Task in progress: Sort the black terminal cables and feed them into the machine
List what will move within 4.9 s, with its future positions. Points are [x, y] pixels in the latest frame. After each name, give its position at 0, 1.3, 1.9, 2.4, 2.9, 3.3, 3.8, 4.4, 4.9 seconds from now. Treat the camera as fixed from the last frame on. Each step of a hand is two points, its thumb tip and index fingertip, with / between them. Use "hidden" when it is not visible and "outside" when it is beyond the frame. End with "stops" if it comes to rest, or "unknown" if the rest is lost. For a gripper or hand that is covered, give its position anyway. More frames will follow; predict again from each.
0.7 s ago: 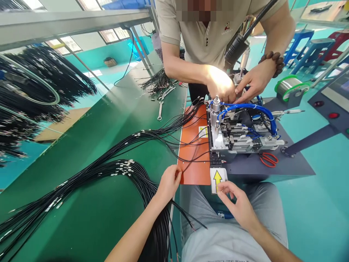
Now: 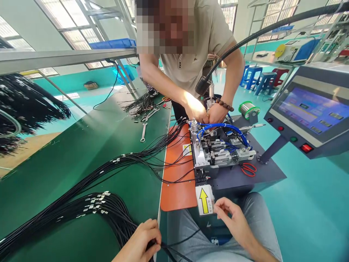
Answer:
black gooseneck work lamp: [202, 85] [202, 85] [202, 85] [202, 86] [201, 90] [201, 95] [200, 98] stops
left hand: [161, 241]/[159, 247] [174, 196]/[175, 203] [175, 195]/[175, 203] [175, 197]/[176, 203] [176, 197]/[177, 202] stops
right hand: [215, 207]/[215, 212] [227, 194]/[221, 184] [233, 169]/[230, 164] [231, 38]/[222, 54] [241, 43]/[221, 57] [241, 51]/[220, 61] [219, 61]/[212, 72] [221, 67]/[214, 73] [215, 71]/[209, 79]

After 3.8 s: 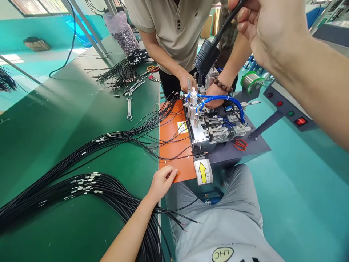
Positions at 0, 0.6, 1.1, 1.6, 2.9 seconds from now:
black gooseneck work lamp: [207, 56] [207, 57] [205, 58] [208, 65] [207, 65]
right hand: outside outside outside/[235, 8] outside/[236, 11] [241, 7]/[233, 27]

